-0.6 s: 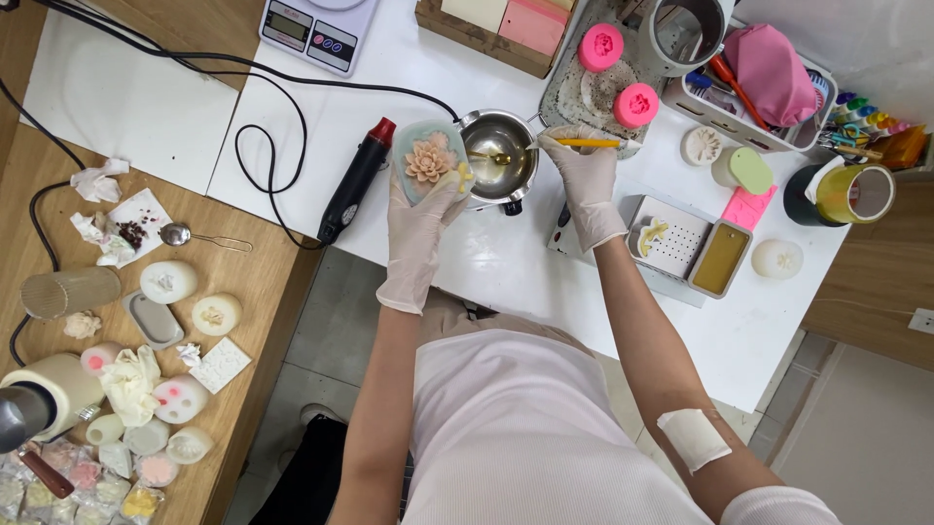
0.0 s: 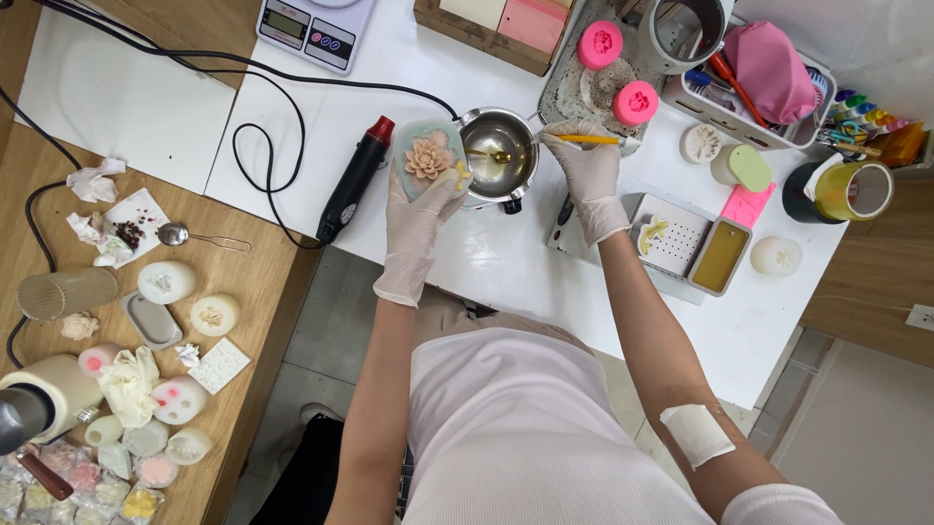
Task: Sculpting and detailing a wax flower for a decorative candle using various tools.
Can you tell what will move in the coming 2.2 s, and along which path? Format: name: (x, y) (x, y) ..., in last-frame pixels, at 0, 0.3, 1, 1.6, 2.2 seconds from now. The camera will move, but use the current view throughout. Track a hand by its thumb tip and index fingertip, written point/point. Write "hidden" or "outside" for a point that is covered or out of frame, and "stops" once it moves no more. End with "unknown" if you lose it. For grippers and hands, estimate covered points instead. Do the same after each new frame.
pale green candle with pink wax flower: (430, 159) (430, 158) (416, 155) (425, 148) (474, 141)
yellow sculpting tool: (584, 139) (586, 139) (602, 117) (609, 123) (598, 183)
left hand: (452, 182)/(411, 145) (455, 179)/(418, 145) (439, 175)/(405, 143) (445, 167)/(421, 137) (491, 158)/(470, 132)
right hand: (545, 137)/(548, 131) (546, 137)/(549, 132) (570, 103)/(565, 105) (581, 108)/(580, 108) (548, 152)/(567, 162)

